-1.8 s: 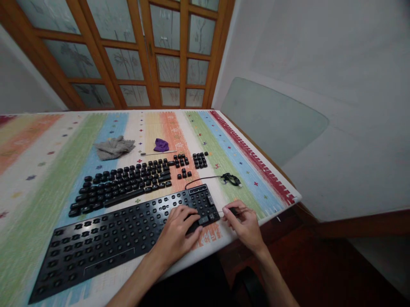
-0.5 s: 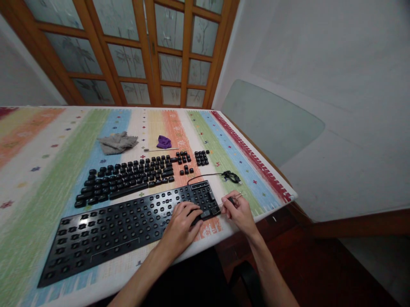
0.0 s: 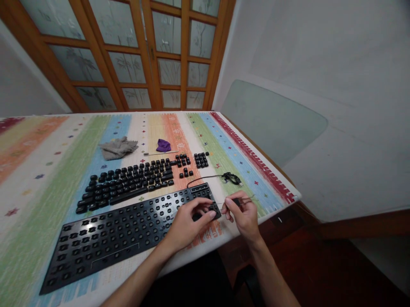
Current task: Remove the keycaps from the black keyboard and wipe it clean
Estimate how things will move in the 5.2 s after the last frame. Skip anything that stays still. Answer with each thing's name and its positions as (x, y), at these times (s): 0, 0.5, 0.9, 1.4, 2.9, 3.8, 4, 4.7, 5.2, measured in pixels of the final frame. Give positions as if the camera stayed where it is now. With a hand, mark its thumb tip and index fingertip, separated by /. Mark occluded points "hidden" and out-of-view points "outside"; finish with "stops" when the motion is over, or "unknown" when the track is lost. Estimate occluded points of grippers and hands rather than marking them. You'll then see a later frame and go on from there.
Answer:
wire keycap puller with black handle: (236, 202) (233, 214) (234, 213) (237, 207) (246, 204) (230, 207) (230, 207) (242, 206) (216, 223)
small square black keycap: (212, 207) (216, 209) (216, 210) hidden (205, 168) stops
left hand: (214, 213)/(213, 204) (220, 213)/(219, 208) (217, 211)/(220, 208) (204, 195)/(205, 191) (203, 171)/(203, 170) (202, 211)/(203, 207) (201, 223)/(202, 217) (204, 222)/(203, 218) (204, 223)/(206, 221)
right hand: (227, 200)/(229, 203) (220, 213)/(218, 214) (222, 211)/(222, 211) (227, 205)/(226, 205) (236, 202)/(236, 203) (221, 205)/(223, 209) (221, 204)/(223, 208) (234, 201)/(230, 210) (214, 220)/(204, 212)

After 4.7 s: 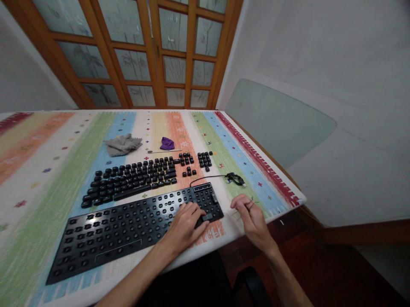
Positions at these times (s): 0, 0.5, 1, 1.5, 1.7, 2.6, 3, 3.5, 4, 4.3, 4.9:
wire keycap puller with black handle: (246, 207) (218, 222) (215, 227) (213, 227) (213, 227) (232, 212) (233, 210) (235, 207) (228, 191) (215, 177) (211, 173)
wide black keycap: (207, 217) (207, 217) (208, 216) (208, 216) (207, 215) (192, 200) (195, 181) (201, 169) (203, 170) stops
left hand: (206, 221)/(205, 218) (206, 222)/(208, 220) (206, 221)/(206, 223) (207, 220)/(206, 219) (207, 221)/(207, 218) (193, 204)/(195, 199) (192, 183)/(195, 181) (199, 172)/(199, 171) stops
right hand: (237, 201)/(233, 211) (217, 220)/(207, 212) (211, 219)/(212, 216) (208, 225)/(212, 216) (208, 223)/(212, 216) (223, 206)/(221, 203) (225, 203)/(224, 204) (227, 200)/(225, 203) (221, 185)/(220, 187) (212, 176)/(213, 174) (211, 173)/(212, 173)

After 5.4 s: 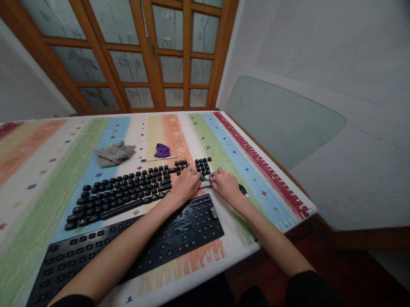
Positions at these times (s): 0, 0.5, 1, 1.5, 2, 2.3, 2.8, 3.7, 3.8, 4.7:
wire keycap puller with black handle: (210, 179) (211, 183) (211, 181) (226, 190) (213, 217) (210, 213) (224, 178) (217, 162) stops
tall black keycap: (213, 212) (213, 212) (213, 212) (213, 212) (214, 212) (213, 210) (217, 176) (212, 165) stops
left hand: (199, 181)/(198, 181) (199, 181)/(198, 181) (199, 181)/(199, 182) (198, 194)/(197, 196) (205, 235)/(207, 220) (205, 237)/(206, 220) (196, 239)/(199, 223) (143, 236)/(147, 220) (135, 235)/(137, 219) (122, 236)/(121, 221)
right hand: (212, 179)/(213, 179) (212, 181)/(212, 181) (211, 180)/(211, 180) (220, 193)/(218, 193) (211, 213)/(216, 213) (206, 214)/(214, 210) (217, 181)/(219, 180) (210, 167)/(212, 164) (210, 167)/(213, 164) (209, 165)/(216, 168)

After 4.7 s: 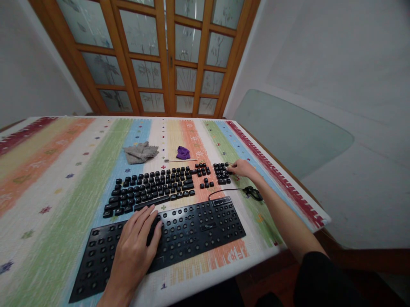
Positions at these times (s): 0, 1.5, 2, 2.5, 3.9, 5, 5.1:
wire keycap puller with black handle: (235, 166) (251, 171) (250, 179) stops
purple cloth: (183, 153) (183, 153) (182, 153) (182, 149) (100, 231) (113, 235) (114, 233)
left hand: (159, 225)/(159, 211) (102, 199)/(103, 185) (98, 229)/(95, 212) (79, 241)/(88, 222) (97, 301)/(79, 232) (95, 301)/(83, 231) (95, 300)/(82, 231)
right hand: (227, 170)/(232, 173) (245, 174)/(245, 172) (185, 154)/(187, 151) (176, 151)/(178, 146) (99, 242)/(111, 237) (115, 239)/(124, 237) (116, 238)/(124, 237)

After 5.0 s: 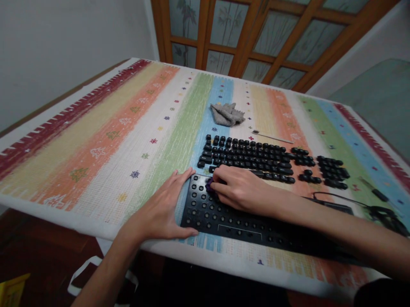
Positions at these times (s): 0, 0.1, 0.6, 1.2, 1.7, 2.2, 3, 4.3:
purple cloth: (209, 185) (210, 183) (192, 177) (191, 175) (190, 178) (187, 179) (189, 184) (180, 186)
left hand: (197, 234)/(195, 170) (196, 233)/(195, 170) (197, 234)/(191, 168) stops
right hand: (216, 190)/(217, 192) (216, 190)/(217, 191) (201, 182)/(194, 183) (196, 186)/(194, 186) (204, 185)/(199, 189) (200, 185)/(195, 186) (195, 192)/(193, 197) (205, 186)/(196, 188)

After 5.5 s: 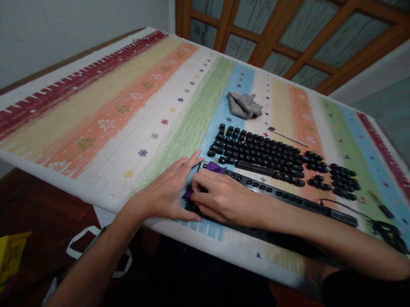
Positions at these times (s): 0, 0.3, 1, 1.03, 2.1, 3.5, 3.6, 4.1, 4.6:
purple cloth: (202, 178) (193, 178) (194, 179) (194, 179) (202, 183) (201, 180) (201, 180) (220, 169) (203, 196)
right hand: (193, 204)/(199, 204) (196, 181)/(199, 183) (193, 191)/(198, 190) (192, 192)/(198, 191) (200, 212)/(203, 209) (194, 198)/(195, 199) (192, 201)/(195, 202) (226, 163)/(222, 166) (207, 207)/(207, 202)

